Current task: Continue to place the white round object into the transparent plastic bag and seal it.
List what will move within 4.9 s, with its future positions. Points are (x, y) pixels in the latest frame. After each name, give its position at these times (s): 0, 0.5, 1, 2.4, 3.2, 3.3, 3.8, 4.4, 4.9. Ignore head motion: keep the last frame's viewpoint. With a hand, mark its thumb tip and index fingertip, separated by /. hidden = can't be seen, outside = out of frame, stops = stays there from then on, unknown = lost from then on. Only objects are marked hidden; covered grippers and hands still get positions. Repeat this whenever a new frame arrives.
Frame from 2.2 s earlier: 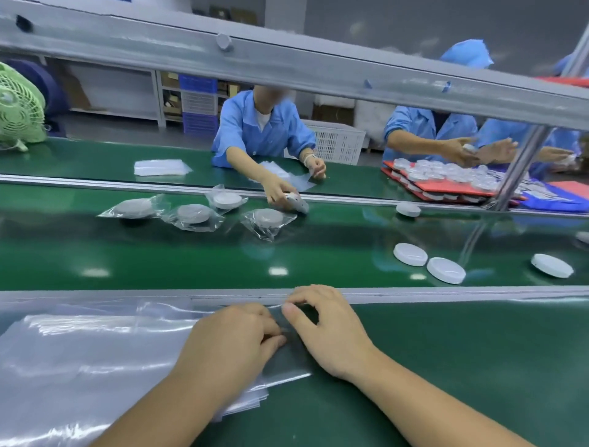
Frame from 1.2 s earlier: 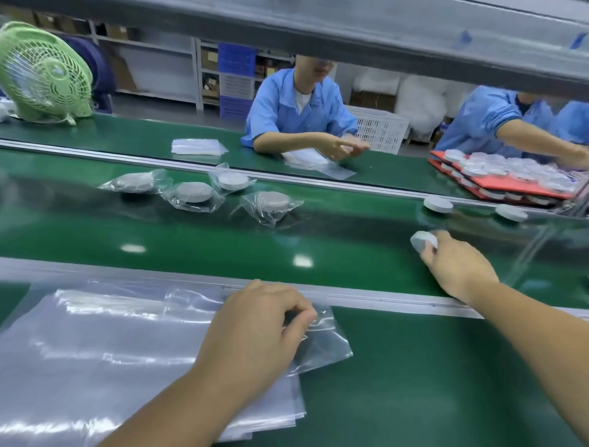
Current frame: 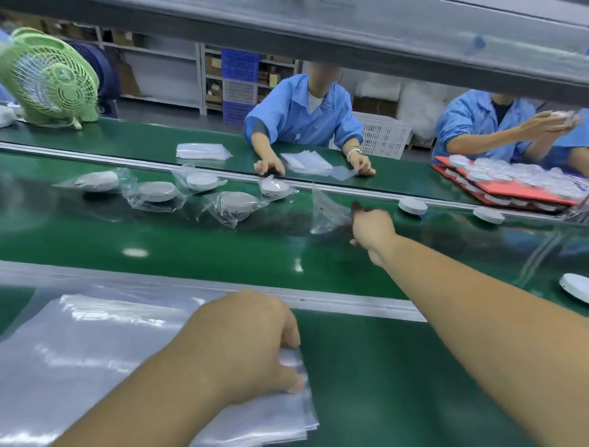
white round disc: (206, 249) (95, 183) stops
white round disc: (464, 282) (415, 275) (398, 269) hidden (170, 210) stops
white round disc: (576, 287) (576, 287) (576, 287) hidden (404, 312) (383, 343) (342, 357) (331, 213) (286, 224)
transparent plastic bag: (331, 214) (90, 180) stops
transparent plastic bag: hidden (304, 328) (312, 322) (333, 201) (167, 217) stops
transparent plastic bag: hidden hidden hidden (301, 340) (340, 350) (344, 351) (344, 342) (329, 209) (286, 227)
stack of transparent plastic bags: (124, 355) (124, 355) (124, 355) (124, 355) (124, 355) (124, 355) (124, 355) (124, 355) (121, 370)
left hand: (309, 383)/(297, 342) (315, 335)/(309, 339) (308, 319)/(309, 329) (330, 348)/(320, 337) (322, 324)/(325, 333) (329, 323)/(331, 333) (336, 298)/(334, 284) (339, 351)/(331, 336) (286, 352)/(250, 301)
right hand: (355, 207)/(348, 220) (399, 276)/(409, 264) (388, 273)/(396, 257) (332, 218)/(328, 222) (405, 318)/(385, 300) (381, 338)/(366, 317) (322, 328)/(312, 300) (332, 225)/(329, 220) (280, 367)/(270, 333)

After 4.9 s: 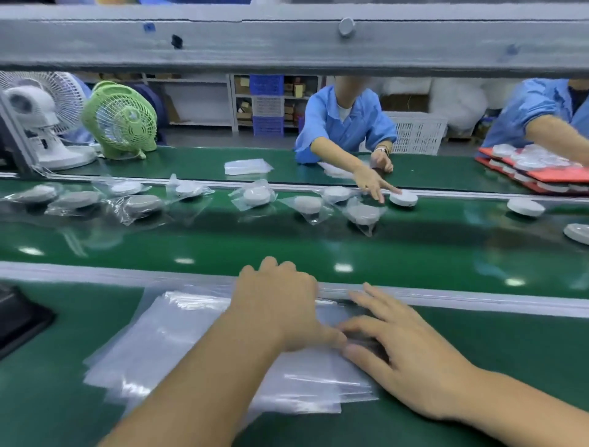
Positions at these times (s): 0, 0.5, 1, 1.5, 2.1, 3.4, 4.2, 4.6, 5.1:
white round disc: (578, 233) (578, 233) (578, 233) (578, 233) (578, 233) (578, 233) (578, 233) (421, 223) (382, 261)
transparent plastic bag: hidden hidden hidden (376, 363) (384, 361) (386, 362) (373, 338) (355, 308) (350, 313)
stack of transparent plastic bags: (216, 350) (236, 354) (239, 349) (215, 345) stops
left hand: (352, 333)/(313, 294) (279, 349)/(245, 289) (230, 328)/(200, 289) (377, 345)/(358, 342) (402, 351)/(387, 342) (391, 345)/(379, 346) (369, 317)/(372, 323) (349, 290)/(356, 289) (343, 287)/(349, 295)
right hand: (347, 346)/(332, 321) (327, 390)/(310, 333) (330, 386)/(315, 328) (423, 284)/(406, 288) (417, 281)/(402, 285) (409, 281)/(396, 288) (400, 252)/(395, 260) (403, 227)/(422, 221) (390, 275)/(363, 253)

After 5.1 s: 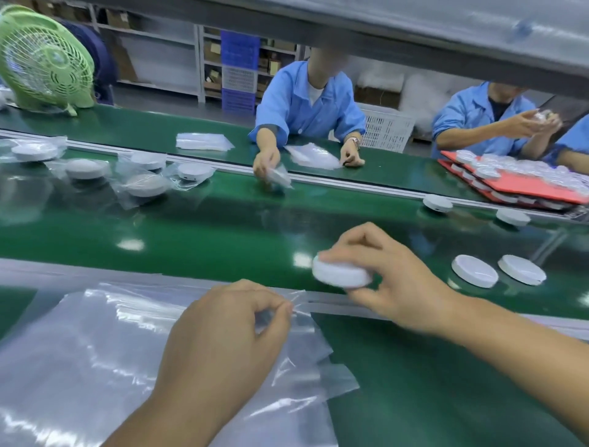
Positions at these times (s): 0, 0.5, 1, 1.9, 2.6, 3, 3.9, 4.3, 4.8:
white round disc: (341, 272) (366, 371) (367, 350) (275, 194) stops
white round disc: (475, 271) (475, 271) (475, 271) (399, 260) (383, 392) hidden (351, 199) (275, 208) (275, 208)
white round disc: (522, 270) (522, 270) (522, 270) (522, 270) (522, 270) (522, 270) (522, 270) (392, 257) (366, 340)
transparent plastic bag: (296, 336) (356, 375) (349, 333) (272, 196) stops
transparent plastic bag: hidden hidden hidden (346, 386) (383, 438) (388, 430) (349, 198) (271, 209) (271, 209)
transparent plastic bag: hidden hidden hidden hidden hidden hidden (318, 333) (323, 373) (361, 433)
left hand: (291, 304)/(297, 313) (379, 357)/(369, 319) (347, 306)/(328, 275) (339, 354)/(339, 339) (350, 336)/(349, 352) (341, 300)/(340, 291) (347, 371)/(359, 369) (333, 364)/(332, 351) (321, 364)/(319, 369)
right hand: (348, 286)/(319, 260) (345, 353)/(348, 320) (341, 289)/(342, 289) (380, 263)/(392, 243) (376, 337)/(355, 318) (355, 319)/(359, 343) (350, 206)/(355, 222) (375, 258)/(389, 249) (390, 368)/(382, 348)

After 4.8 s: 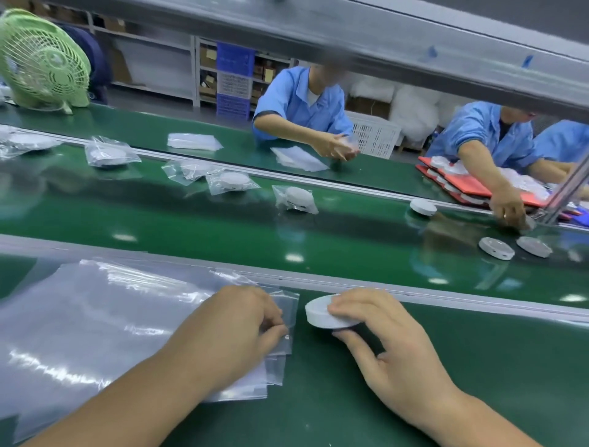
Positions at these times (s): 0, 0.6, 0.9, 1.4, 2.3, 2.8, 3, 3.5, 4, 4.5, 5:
white round disc: (329, 312) hidden (317, 257) (300, 194) (296, 191) stops
white round disc: (496, 248) (496, 248) (496, 248) (496, 248) (496, 248) (496, 248) (496, 248) (496, 248) (496, 248) (496, 248) (344, 217)
transparent plastic bag: (279, 318) (316, 310) (315, 255) (299, 196) (296, 192) stops
transparent plastic bag: hidden hidden hidden (264, 280) (286, 308) (290, 307) (289, 304) (290, 300) (281, 298) (277, 283) (270, 261)
left hand: (284, 324)/(283, 330) (338, 294)/(328, 284) (317, 288)/(308, 259) (311, 318)/(317, 307) (290, 331)/(285, 329) (295, 335)/(284, 337) (297, 334)/(287, 335) (300, 334)/(283, 343) (298, 332)/(279, 344) (290, 293)/(293, 299) (304, 290)/(307, 286)
right hand: (339, 324)/(332, 307) (343, 324)/(328, 302) (328, 247)/(334, 246) (302, 223)/(303, 216) (290, 327)/(289, 306) (297, 321)/(293, 314) (297, 319)/(294, 313) (298, 317)/(296, 315) (296, 319)/(290, 309) (341, 238)/(344, 226) (347, 218)/(362, 220)

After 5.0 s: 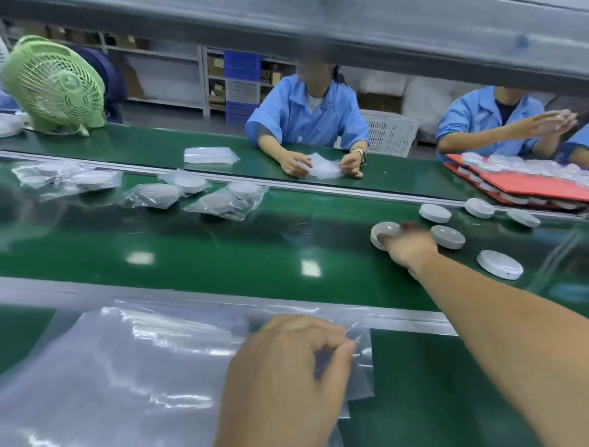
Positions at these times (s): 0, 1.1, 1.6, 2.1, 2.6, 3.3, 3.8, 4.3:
white round disc: (385, 235) hidden (363, 239) (323, 223) stops
white round disc: (500, 265) (500, 265) (475, 261) (451, 259) (467, 368) outside (374, 316) (323, 228)
white round disc: (447, 237) (447, 237) (447, 237) (447, 237) (447, 237) (447, 237) (447, 237) (316, 229)
transparent plastic bag: (348, 350) outside (363, 232) (323, 224) stops
transparent plastic bag: hidden hidden (356, 388) (327, 362) outside outside (368, 213) (331, 216)
left hand: (362, 344)/(364, 336) (349, 358)/(397, 364) (361, 373)/(360, 362) (368, 377)/(356, 350) (353, 374)/(350, 376) (404, 355)/(394, 330) unknown
right hand: (382, 232)/(398, 232) outside/(373, 411) (370, 214)/(369, 218) (393, 243)/(413, 244) (458, 325)/(439, 324) (386, 381)/(392, 355) (344, 223)/(356, 239) (317, 216)/(319, 218)

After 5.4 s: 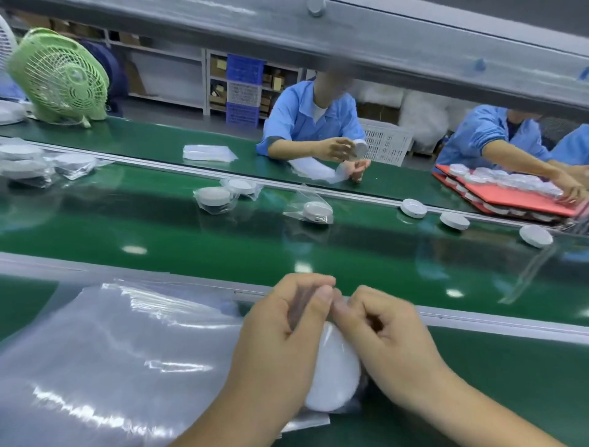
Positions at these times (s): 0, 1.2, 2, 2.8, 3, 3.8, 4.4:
white round disc: (329, 369) (349, 240) stops
transparent plastic bag: (329, 355) (345, 240) stops
left hand: (331, 291)/(338, 282) (340, 367)/(329, 335) (331, 365)/(328, 338) (331, 363)/(328, 343) (332, 363)/(330, 346) (330, 362)/(332, 339) (331, 361)/(332, 340)
right hand: (324, 310)/(359, 335) (389, 298)/(418, 335) (321, 315)/(324, 313) (318, 322)/(315, 323) stops

